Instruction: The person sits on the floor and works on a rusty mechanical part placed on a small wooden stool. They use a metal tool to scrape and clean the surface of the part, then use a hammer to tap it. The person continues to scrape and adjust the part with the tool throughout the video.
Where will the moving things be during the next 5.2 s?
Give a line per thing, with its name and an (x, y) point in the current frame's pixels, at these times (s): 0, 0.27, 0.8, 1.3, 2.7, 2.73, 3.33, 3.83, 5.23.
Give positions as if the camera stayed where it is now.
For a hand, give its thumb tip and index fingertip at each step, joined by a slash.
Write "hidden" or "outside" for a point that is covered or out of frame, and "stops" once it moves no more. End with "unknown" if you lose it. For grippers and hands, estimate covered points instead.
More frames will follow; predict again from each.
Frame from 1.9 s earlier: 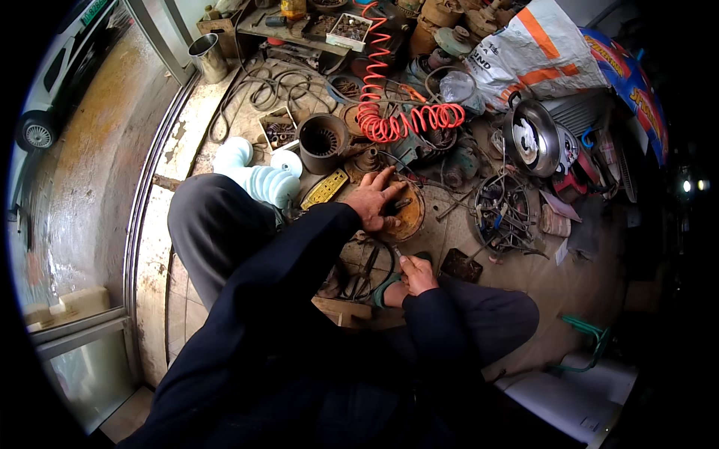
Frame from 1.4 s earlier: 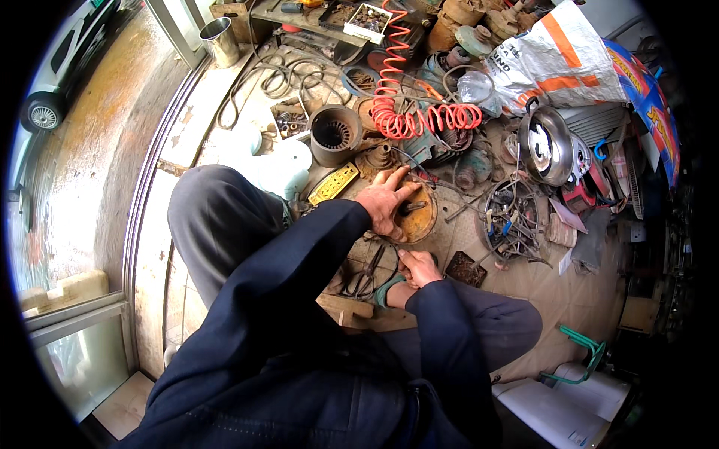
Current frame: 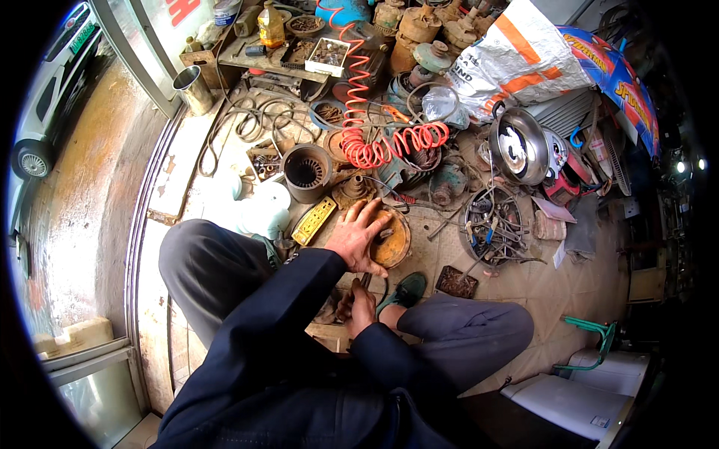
rusty pump motor with round orange flange: (385, 237) (378, 237) (380, 239) (369, 254) (344, 248) (341, 247) (353, 251) stops
small metal wrench: (364, 281) (388, 288) (405, 208) (401, 272) (386, 269) (384, 268) (371, 281) (390, 273) (397, 271)
left hand: (381, 272)/(388, 213) (350, 234)/(337, 211) (363, 220)/(348, 212) (391, 237)/(387, 218) (336, 224)/(329, 213) (333, 224)/(326, 213) (343, 227)/(335, 217) (348, 229)/(340, 217) (349, 227)/(341, 215)
right hand: (355, 281)/(354, 295) (380, 291)/(378, 306) (400, 213)/(406, 223) (391, 275)/(388, 291) (395, 271)/(394, 276) (394, 270)/(393, 274) (370, 283)/(358, 293) (386, 273)/(387, 273) (400, 272)/(401, 280)

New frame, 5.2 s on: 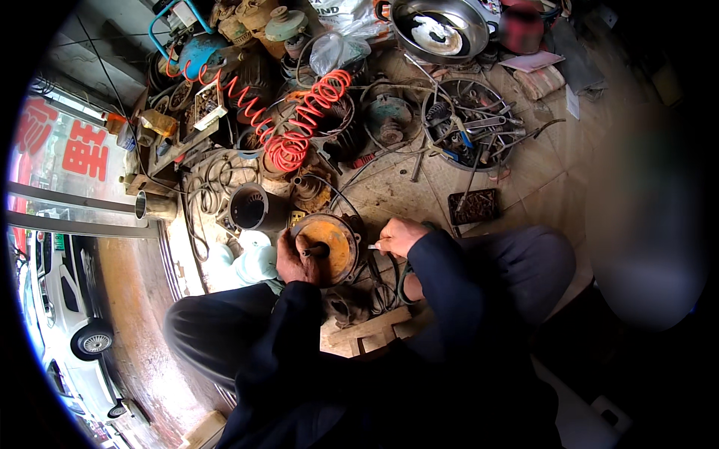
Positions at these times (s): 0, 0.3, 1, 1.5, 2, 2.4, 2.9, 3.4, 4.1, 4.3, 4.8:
small metal wrench: (375, 246) (368, 242) (377, 247) (370, 245) (371, 263) (378, 248) (369, 245) (368, 259) hidden hidden hidden
right hand: (377, 246)/(387, 252) (370, 243)/(382, 248) (379, 250)/(385, 263) (371, 247)/(387, 253) (369, 262)/(371, 279) (380, 249)/(389, 265) (370, 247)/(392, 252) (366, 263)/(362, 278) (364, 251)/(382, 261) (369, 248)/(388, 255) (364, 266)/(353, 271)

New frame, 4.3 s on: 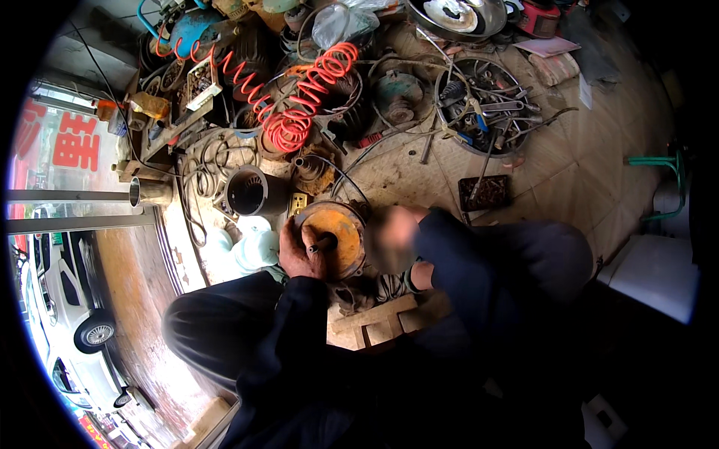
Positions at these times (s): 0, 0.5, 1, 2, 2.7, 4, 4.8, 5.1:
small metal wrench: hidden hidden hidden (372, 253) (377, 234) (395, 242) hidden hidden
right hand: (377, 235)/(397, 244) (370, 253)/(359, 258) (373, 235)/(391, 245) (364, 251)/(354, 257) (376, 237)/(394, 248) (396, 246)/(401, 263) (375, 240)/(391, 251) (379, 246)/(395, 258)

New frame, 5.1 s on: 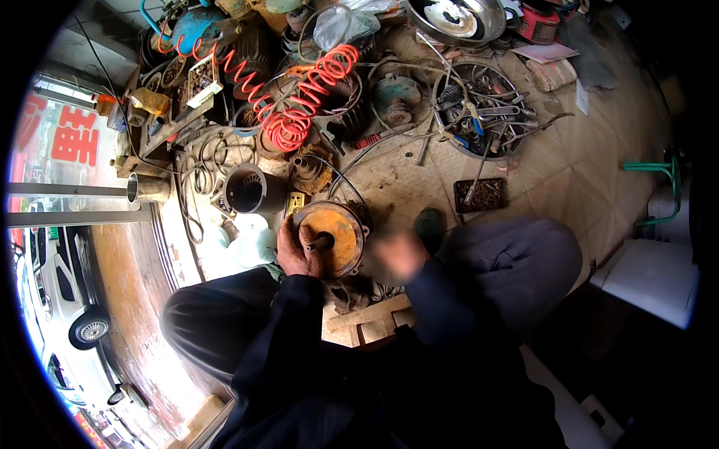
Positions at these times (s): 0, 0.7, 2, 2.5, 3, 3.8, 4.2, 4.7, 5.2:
rusty pump motor with round orange flange: (331, 238) (331, 241) (335, 230) (331, 230) (317, 214) (309, 225) (315, 226) (318, 224) (316, 220)
small metal wrench: hidden hidden (391, 234) (375, 232) (391, 210) (355, 231) (358, 232) (358, 236) (358, 226)
left hand: (303, 227)/(290, 216) (304, 231)/(290, 222) (312, 209)/(314, 200) (297, 220)/(302, 214) (289, 226)/(283, 228) (276, 205)/(277, 208) (281, 210)/(279, 213) (285, 206)/(284, 211) (283, 203)/(279, 207)
right hand: (374, 245)/(389, 258) (374, 255)/(386, 273) (379, 244)/(391, 259) (361, 244)/(365, 247) (391, 212)/(390, 226) (357, 230)/(364, 241) (359, 234)/(363, 249) (355, 235)/(350, 248) (361, 227)/(368, 243)

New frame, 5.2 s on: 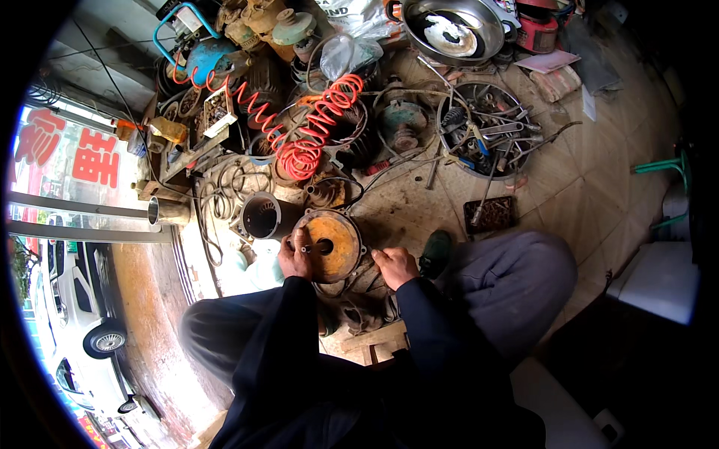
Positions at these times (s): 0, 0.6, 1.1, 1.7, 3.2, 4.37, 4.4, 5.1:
rusty pump motor with round orange flange: (330, 245) (331, 248) (329, 244) (332, 247) (335, 238) (337, 231) (335, 232) (342, 235)
small metal wrench: (370, 250) (367, 264) (369, 250) (374, 257) (373, 217) (375, 250) (373, 251) (378, 262)
left hand: (298, 229)/(296, 233) (300, 232)/(297, 237) (296, 229)/(294, 234) (299, 232)/(300, 237) (306, 231)/(311, 226) (324, 234)/(313, 203) (326, 238)/(317, 204) (341, 233)/(328, 206)
right hand: (373, 251)/(380, 267) (365, 258)/(356, 266) (372, 252)/(379, 270) (374, 256)/(381, 273) (363, 229)/(368, 238) (375, 253)/(380, 265) (375, 253)/(379, 265) (380, 267)/(379, 284)

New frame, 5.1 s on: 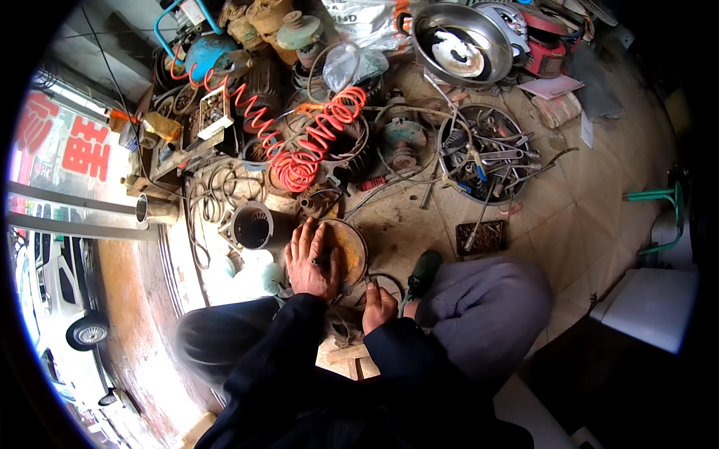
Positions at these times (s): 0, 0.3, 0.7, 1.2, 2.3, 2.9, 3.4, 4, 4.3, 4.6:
rusty pump motor with round orange flange: (336, 254) (335, 251) (330, 250) (327, 249) stops
small metal wrench: (368, 280) (367, 278) (384, 262) (372, 250) (359, 274) (345, 284) (363, 269) (340, 282) (384, 258) (365, 263)
left hand: (335, 251)/(323, 224) (333, 250)/(320, 223) (339, 245)/(314, 205) (335, 250)/(302, 217) (325, 235)/(293, 215) stops
right hand: (370, 284)/(369, 301) (368, 282)/(365, 296) (373, 274)/(377, 287) (360, 264)/(371, 280) (361, 274)/(366, 286) (345, 283)/(336, 291) (367, 268)/(373, 281) (344, 276)/(335, 280) (384, 266)/(383, 283) (370, 264)/(383, 278)

